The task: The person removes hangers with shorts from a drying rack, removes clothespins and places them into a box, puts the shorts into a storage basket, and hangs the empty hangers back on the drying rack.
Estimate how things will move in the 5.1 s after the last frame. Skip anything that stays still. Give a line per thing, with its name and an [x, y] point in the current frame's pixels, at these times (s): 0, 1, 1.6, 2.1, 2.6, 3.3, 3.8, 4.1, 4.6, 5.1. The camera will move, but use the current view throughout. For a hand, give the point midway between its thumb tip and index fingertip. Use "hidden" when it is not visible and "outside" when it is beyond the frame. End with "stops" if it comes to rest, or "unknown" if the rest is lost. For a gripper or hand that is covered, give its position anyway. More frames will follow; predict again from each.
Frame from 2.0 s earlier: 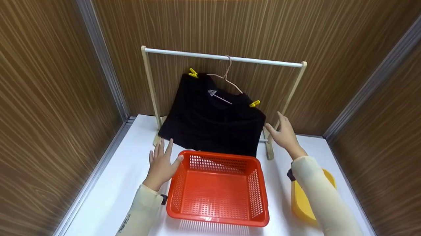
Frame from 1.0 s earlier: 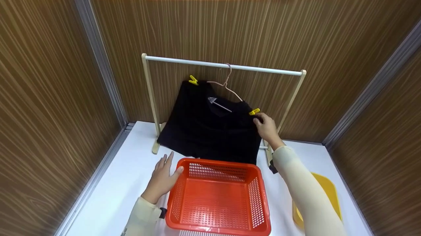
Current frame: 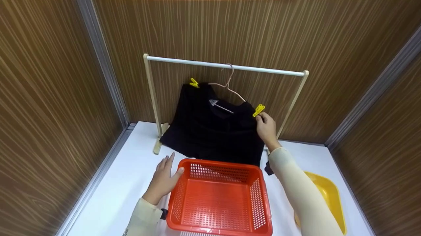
black shorts: [214, 130] [216, 130] [216, 129] [217, 128] [218, 128] [220, 128] [224, 131] [227, 132] [230, 135] [232, 135]
pink wire hanger: [227, 88] [227, 87] [229, 85] [230, 84] [232, 83] [233, 82] [238, 86] [242, 87] [245, 89] [248, 90]
yellow clothespin: [259, 111] [260, 109] [262, 108] [264, 107] [266, 106] [269, 106] [275, 112] [279, 114] [283, 118] [286, 118]
yellow clothespin: [194, 83] [195, 83] [195, 81] [196, 80] [198, 78] [196, 78] [199, 80] [201, 82] [205, 84] [207, 82]
right hand: [260, 115] [262, 114] [264, 113] [265, 113] [267, 112] [270, 112] [275, 117] [279, 120] [283, 124] [285, 124]

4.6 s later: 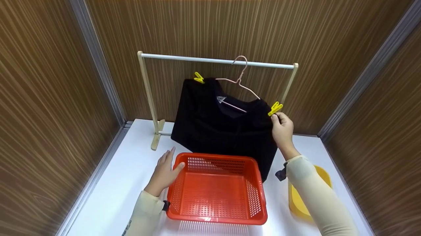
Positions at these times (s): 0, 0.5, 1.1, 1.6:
yellow clothespin: [275, 109] [278, 109] [279, 109] [285, 108]
right hand: [275, 115] [277, 115] [278, 115] [284, 113]

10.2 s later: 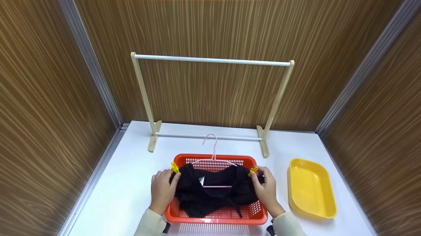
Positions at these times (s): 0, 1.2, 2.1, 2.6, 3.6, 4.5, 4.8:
yellow clothespin: [253, 171] [251, 173] [257, 170] [298, 161] [298, 196] stops
right hand: [256, 169] [257, 172] [268, 166] [303, 159] [309, 169] [241, 167] [234, 164]

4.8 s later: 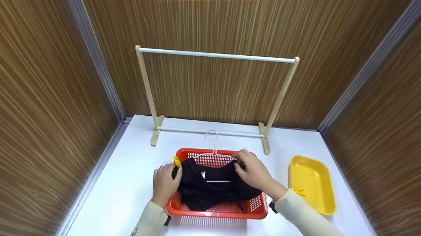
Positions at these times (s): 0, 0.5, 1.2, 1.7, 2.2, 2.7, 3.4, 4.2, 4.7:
black shorts: [216, 187] [212, 189] [210, 190] [208, 191] [207, 192] [207, 191] [214, 189] stops
yellow clothespin: [177, 162] [178, 162] [178, 162] [178, 162] [175, 163] [181, 165] [205, 158] [254, 160] [248, 165]
right hand: [236, 159] [201, 154] [192, 162] [188, 165] [180, 160] [187, 161] [214, 158] [261, 162] [255, 165]

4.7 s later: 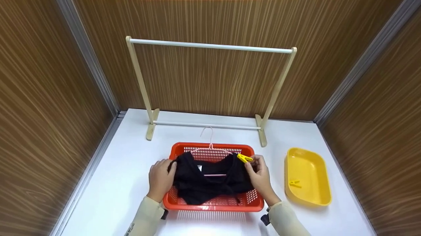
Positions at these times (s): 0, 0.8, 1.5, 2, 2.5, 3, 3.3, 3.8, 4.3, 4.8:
yellow clothespin: [245, 159] [241, 160] [250, 157] [256, 154] [255, 154] [259, 154] [260, 153] [259, 154] [262, 154] [306, 165]
right hand: [251, 158] [247, 162] [257, 156] [264, 155] [264, 154] [266, 154] [267, 154] [267, 154] [272, 153] [312, 163]

